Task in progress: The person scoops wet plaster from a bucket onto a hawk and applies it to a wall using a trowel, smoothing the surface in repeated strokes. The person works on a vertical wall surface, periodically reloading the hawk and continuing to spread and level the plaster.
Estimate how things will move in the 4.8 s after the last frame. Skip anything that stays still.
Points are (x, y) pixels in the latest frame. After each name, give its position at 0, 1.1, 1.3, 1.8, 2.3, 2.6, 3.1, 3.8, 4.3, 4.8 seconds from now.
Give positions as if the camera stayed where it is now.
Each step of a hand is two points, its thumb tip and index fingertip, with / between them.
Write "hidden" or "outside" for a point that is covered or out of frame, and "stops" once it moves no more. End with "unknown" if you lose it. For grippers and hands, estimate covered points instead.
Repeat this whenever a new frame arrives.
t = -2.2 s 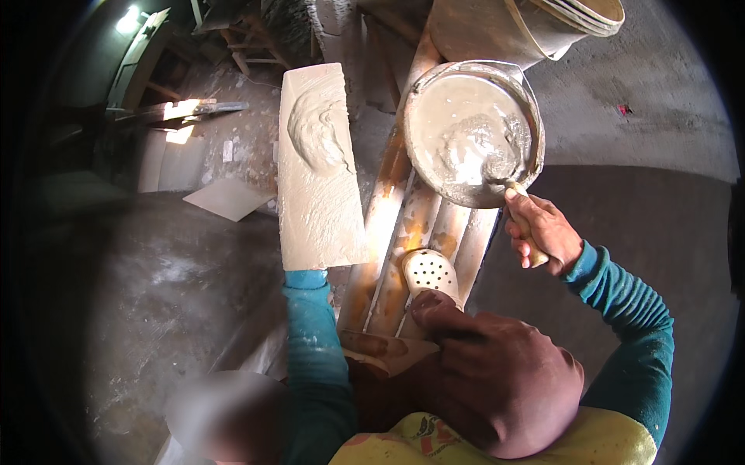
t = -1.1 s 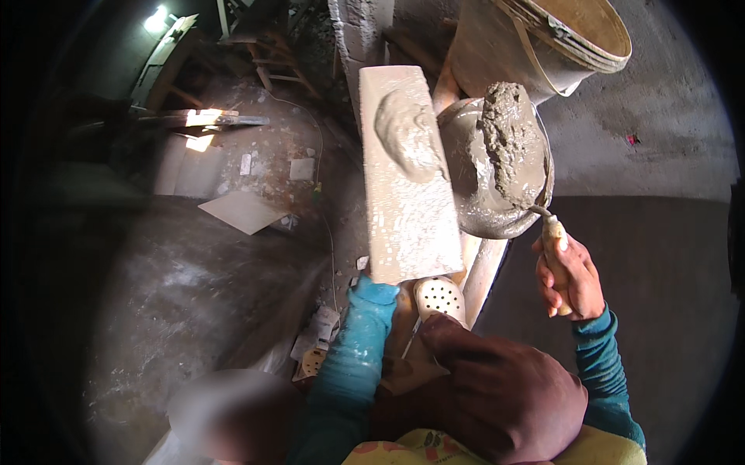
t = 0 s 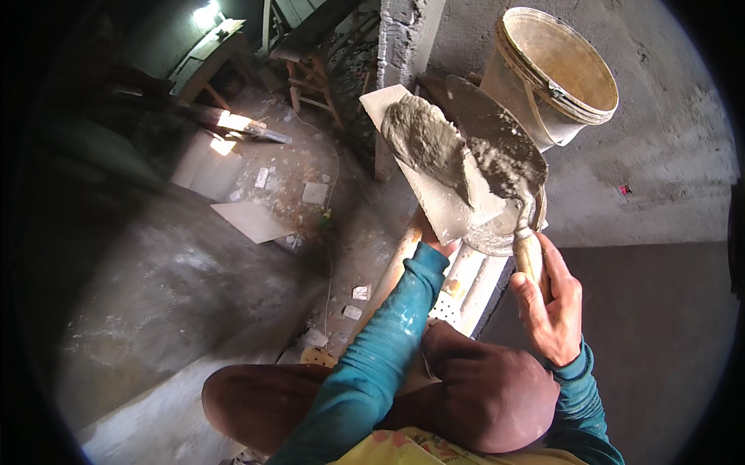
red rectangular plastering float: (431, 165) (389, 145) (407, 116) hidden hidden hidden hidden hidden hidden hidden
metal trowel with wooden handle: (519, 188) (486, 174) (539, 206) stops
left hand: (461, 208)/(458, 186) (397, 218)/(392, 205) (350, 188)/(374, 195) (100, 86)/(146, 26) unknown
right hand: (519, 272)/(534, 234) (486, 162)/(467, 164) (471, 82)/(400, 89) unknown

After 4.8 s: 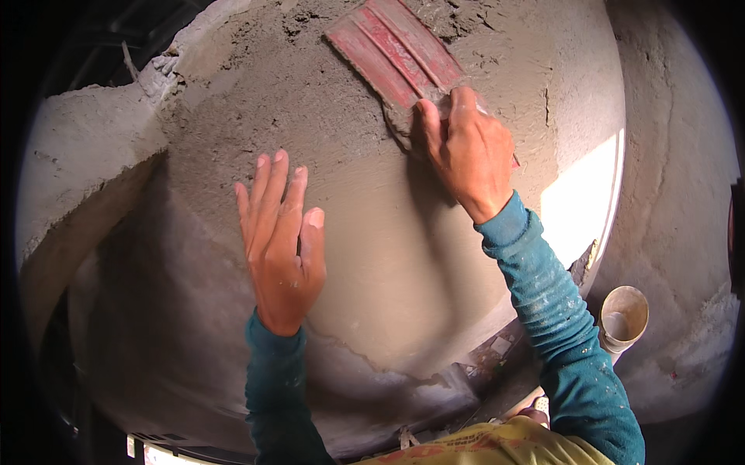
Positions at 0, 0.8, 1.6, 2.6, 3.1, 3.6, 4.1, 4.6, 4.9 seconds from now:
red rectangular plastering float: (419, 79) (553, 46) (388, 131) (561, 54) (557, 107) (360, 200) (433, 108) (415, 272) (380, 198)
left hand: (309, 216)/(302, 172) (327, 187)/(308, 157) (287, 227)/(282, 182) (423, 178)/(403, 146) (328, 250)/(284, 231) (294, 309)/(255, 289) (300, 314)/(266, 290) (309, 329)/(278, 304) (315, 324)/(284, 296)
right hand: (426, 105)/(453, 110) (551, 34)/(561, 37) (397, 138)/(422, 157) (561, 45)/(570, 52) (564, 106)/(561, 122) (379, 222)/(404, 223) (438, 116)/(456, 104) (434, 296)/(444, 281) (412, 235)/(415, 213)

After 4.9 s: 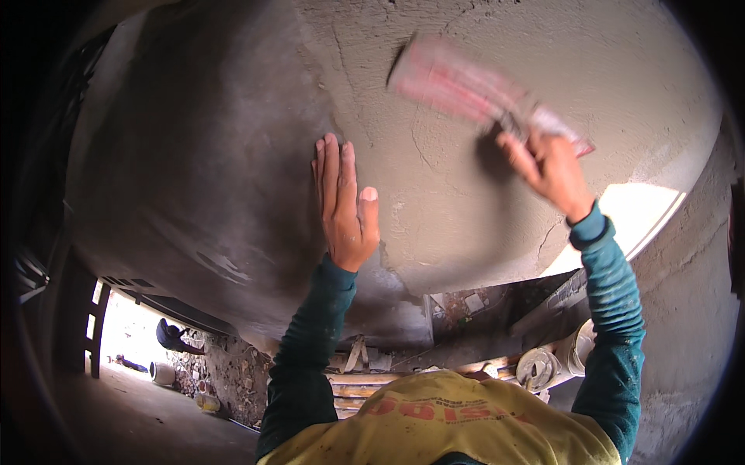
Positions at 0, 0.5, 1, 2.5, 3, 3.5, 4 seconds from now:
red rectangular plastering float: (487, 99) (471, 165) (536, 151) (402, 53) (434, 164) (524, 31) (629, 151)
left hand: (368, 190)/(348, 146) (366, 220)/(341, 173) (348, 226)/(324, 177) (314, 142)/(271, 98) (301, 147)/(256, 102) (322, 150)/(275, 104) (323, 149)/(272, 100)
right hand: (504, 148)/(510, 131) (454, 209)/(447, 217) (525, 179)/(510, 191) (400, 89)/(412, 101) (437, 194)/(463, 194) (521, 44)/(532, 88) (621, 155)/(604, 161)

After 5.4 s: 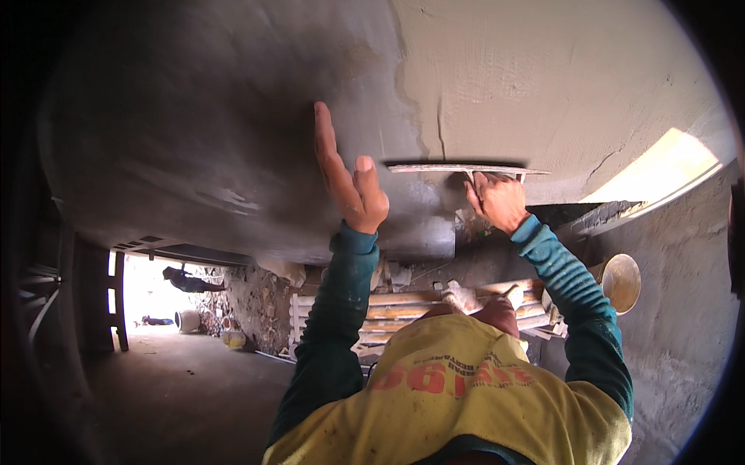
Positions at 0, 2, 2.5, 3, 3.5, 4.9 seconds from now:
red rectangular plastering float: (468, 170) outside hidden (674, 138) (602, 156) (567, 163)
left hand: (363, 155)/(323, 114) (343, 33)/outside outside (646, 155)/(631, 74) (573, 201)/(562, 157) (468, 198)/(490, 192)
right hand: (468, 185)/(482, 186) outside/(522, 25) unknown

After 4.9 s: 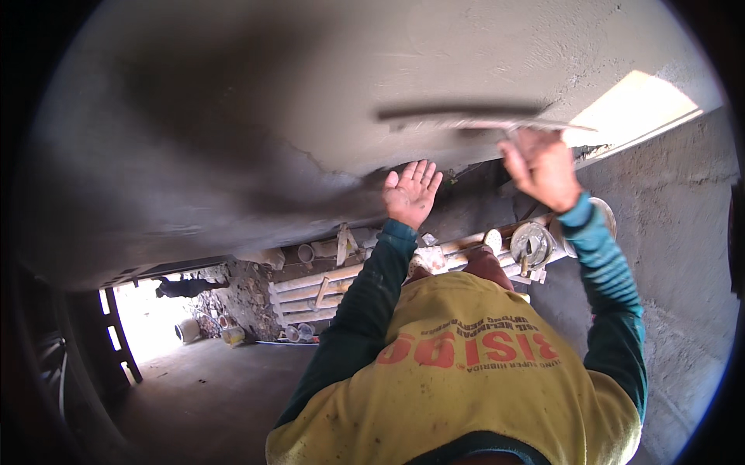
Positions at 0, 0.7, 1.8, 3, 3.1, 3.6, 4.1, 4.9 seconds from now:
red rectangular plastering float: (489, 123) outside hidden hidden hidden hidden hidden hidden
left hand: (392, 173)/(418, 160) (396, 169)/(419, 161) (208, 181)/(206, 139) unknown
right hand: (504, 148)/(513, 140) (553, 29)/(549, 18) unknown

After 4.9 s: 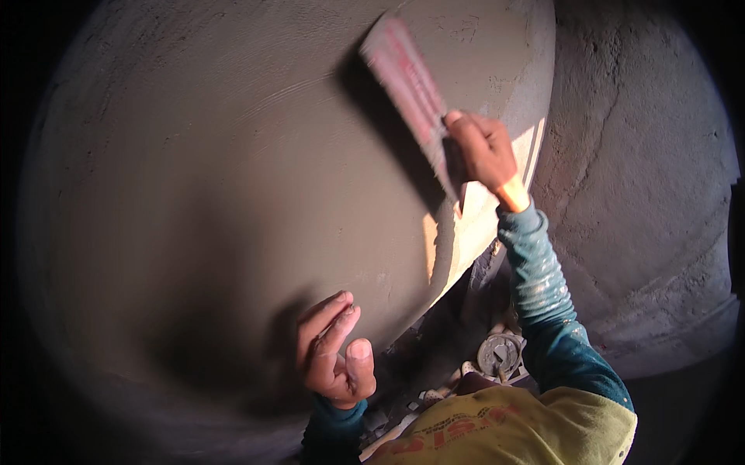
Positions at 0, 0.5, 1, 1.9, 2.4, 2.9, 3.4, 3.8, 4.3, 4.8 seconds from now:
red rectangular plastering float: (419, 107) (486, 155) (349, 260) (531, 217) (462, 339) (454, 358) (448, 360) (449, 363) (453, 361) (456, 358)
metal trowel with wooden handle: (501, 362) (501, 362) (501, 362) (501, 362) (501, 362) (498, 367) (517, 361) (508, 366) (501, 366) (511, 371)
left hand: (356, 341)/(349, 308) (378, 386)/(377, 360) (378, 382)/(383, 356) (469, 312)/(470, 314) (452, 346)/(467, 348) (441, 381)/(445, 373) (437, 386)/(439, 378) (439, 388)/(441, 381) (441, 385)/(444, 378) (441, 382)/(445, 374)
right hand: (452, 117)/(449, 146) (504, 152)/(497, 177) (378, 271)/(387, 272) (541, 214)/(532, 227) (467, 343)/(455, 345) (493, 385)/(499, 383) (512, 377)/(519, 379) (499, 377)/(504, 379) (484, 387)/(494, 386) (501, 386)/(508, 392)

